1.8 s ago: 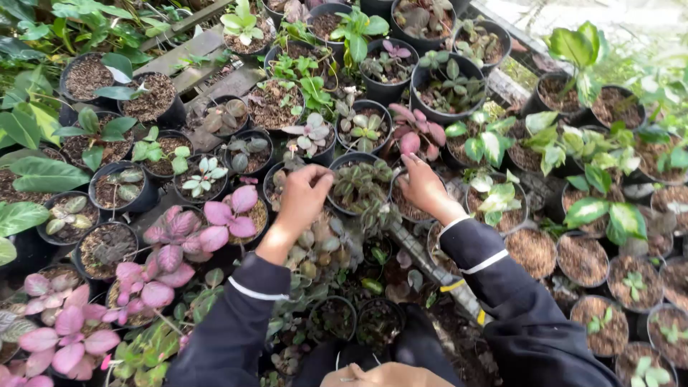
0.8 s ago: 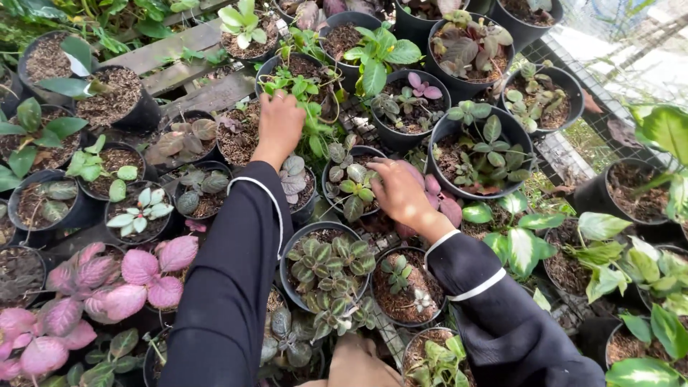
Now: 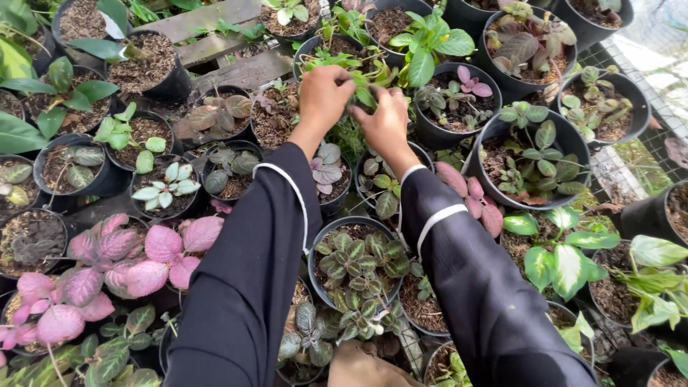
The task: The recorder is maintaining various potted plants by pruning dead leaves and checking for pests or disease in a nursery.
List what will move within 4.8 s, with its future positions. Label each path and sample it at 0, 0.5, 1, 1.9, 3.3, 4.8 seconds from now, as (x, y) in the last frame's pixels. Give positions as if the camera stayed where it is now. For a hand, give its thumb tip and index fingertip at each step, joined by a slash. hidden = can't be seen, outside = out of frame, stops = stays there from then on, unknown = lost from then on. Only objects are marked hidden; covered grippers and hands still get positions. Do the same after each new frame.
broad-leaved green plant cutting: (360, 84) (371, 89) (368, 92) (378, 155) outside outside
left hand: (352, 82)/(349, 76) (352, 101)/(359, 101) (359, 89)/(364, 92) (355, 171)/(359, 160) outside outside
right hand: (352, 107)/(372, 87) (390, 99)/(383, 88) (385, 121)/(380, 109) (373, 206)/(371, 183) outside outside

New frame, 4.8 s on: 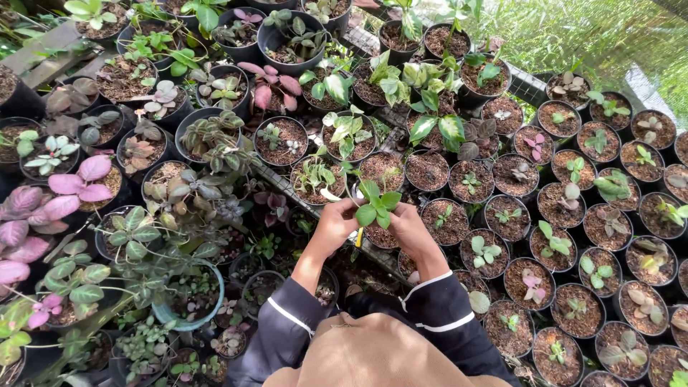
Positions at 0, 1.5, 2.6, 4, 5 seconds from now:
broad-leaved green plant cutting: (376, 206) (369, 195) (384, 163) (377, 174) (386, 187)
thin green stem piece: hidden (318, 161) (271, 104) (280, 124) (281, 124)
left hand: (368, 216)/(371, 202) (306, 164)/(308, 155) (281, 102)/(271, 95) (278, 128)/(283, 118) (390, 194)/(393, 187)
right hand: (379, 210)/(372, 207) (373, 191)/(373, 189) (390, 168)/(388, 165) (381, 177)/(376, 174) (396, 196)/(392, 192)

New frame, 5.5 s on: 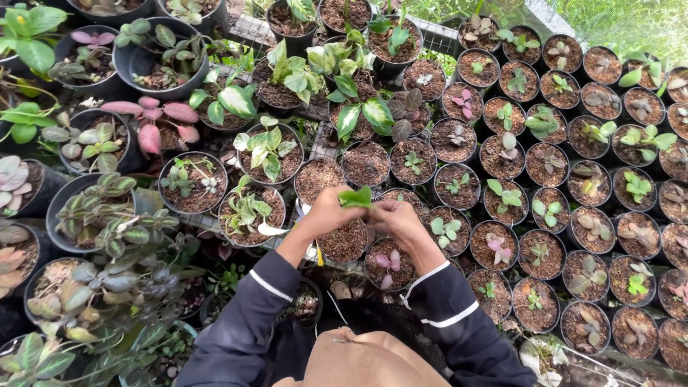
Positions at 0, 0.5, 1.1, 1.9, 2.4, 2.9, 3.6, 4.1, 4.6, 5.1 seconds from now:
broad-leaved green plant cutting: (356, 199) (363, 148) (372, 154) (373, 164) (370, 164) (358, 161) (364, 186) (364, 186) hidden hidden
left hand: (364, 212)/(361, 203) (368, 159)/(365, 150) (362, 156)/(365, 146) (360, 164)/(365, 159) (357, 165)/(368, 143) (350, 171)/(348, 140) (141, 288)/(133, 274) (74, 274)/(79, 263) (95, 105)/(101, 102) (110, 70)/(106, 58)
right hand: (371, 210)/(367, 209) (364, 179)/(376, 157) (370, 189)/(373, 163) (368, 180)/(385, 151) (370, 179)/(375, 165) (359, 171)/(369, 146) (202, 254)/(206, 245) (182, 217)/(184, 192) (195, 135)/(185, 101) (202, 101)/(192, 77)

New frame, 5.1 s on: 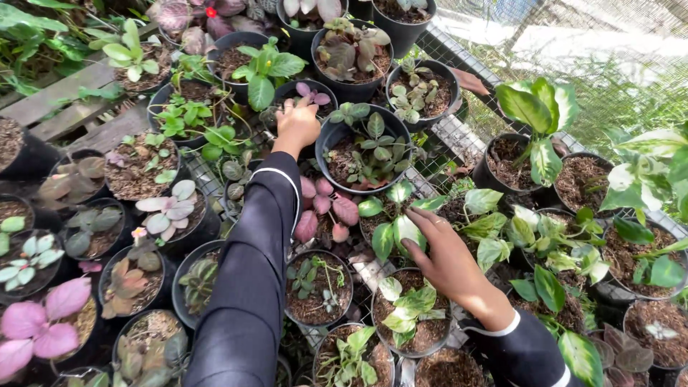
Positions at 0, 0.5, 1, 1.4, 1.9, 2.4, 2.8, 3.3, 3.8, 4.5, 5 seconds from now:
left hand: (315, 124)/(317, 109) (312, 115)/(306, 98) (265, 104)/(273, 96) (276, 116)/(281, 104) (260, 94)/(256, 77) (232, 75)/(231, 66) (286, 108)/(276, 83) (244, 89)/(250, 84) (262, 74)/(253, 71) (225, 84)/(225, 81) (212, 145)/(207, 145)
right hand: (404, 243)/(408, 209) (400, 244)/(400, 217) (401, 240)/(402, 217) (370, 203)/(366, 180) (382, 196)/(369, 190) (380, 196)/(370, 190) (378, 199)/(370, 192) (377, 196)/(368, 191) (375, 194)/(367, 188) (378, 197)/(370, 190) (379, 202)/(368, 195)

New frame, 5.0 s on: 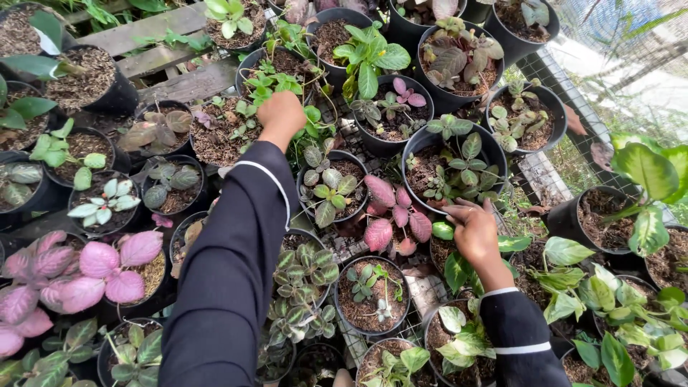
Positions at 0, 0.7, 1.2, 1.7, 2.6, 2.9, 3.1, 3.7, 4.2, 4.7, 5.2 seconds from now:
small green leafy sprig: (311, 123) (292, 76) (315, 103) (327, 121) (339, 156) (341, 154) (342, 154) (301, 97) (310, 96) (348, 138) (348, 144)
left hand: (295, 115)/(288, 113) (273, 71)/(281, 75) (300, 96)/(302, 97) (319, 115)/(319, 113) (341, 136)/(339, 145) (334, 141)/(335, 144) (336, 143)/(335, 141) (297, 88)/(299, 85) (300, 83)/(304, 79) (339, 128)/(344, 122) (337, 135)/(337, 130)

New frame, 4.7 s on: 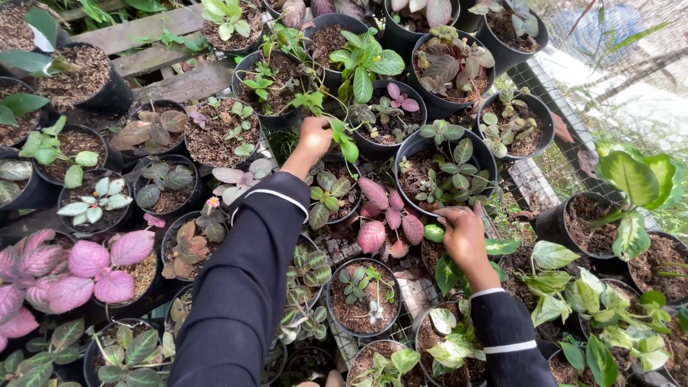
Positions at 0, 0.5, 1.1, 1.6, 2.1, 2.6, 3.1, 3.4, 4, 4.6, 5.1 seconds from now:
small green leafy sprig: (342, 139) (341, 144) (352, 138) (347, 139) (341, 140) (319, 152) (328, 151) (330, 146) (344, 156) (418, 334) outside
left hand: (333, 130)/(338, 123) (331, 136)/(331, 131) (343, 125)/(344, 128) (339, 129)/(340, 128) (327, 136)/(334, 122) (307, 144)/(300, 151) (320, 155)/(316, 154) (322, 151)/(321, 151) (330, 153)/(332, 156) (389, 350)/(379, 336) outside
right hand: (441, 219)/(436, 213) (440, 218)/(435, 212) (440, 219)/(434, 213) (439, 219)/(434, 212) (441, 218)/(436, 211) (440, 218)/(434, 211) (440, 218)/(433, 211) (440, 217)/(433, 211) (435, 225)/(435, 213) (413, 353)/(411, 332) outside

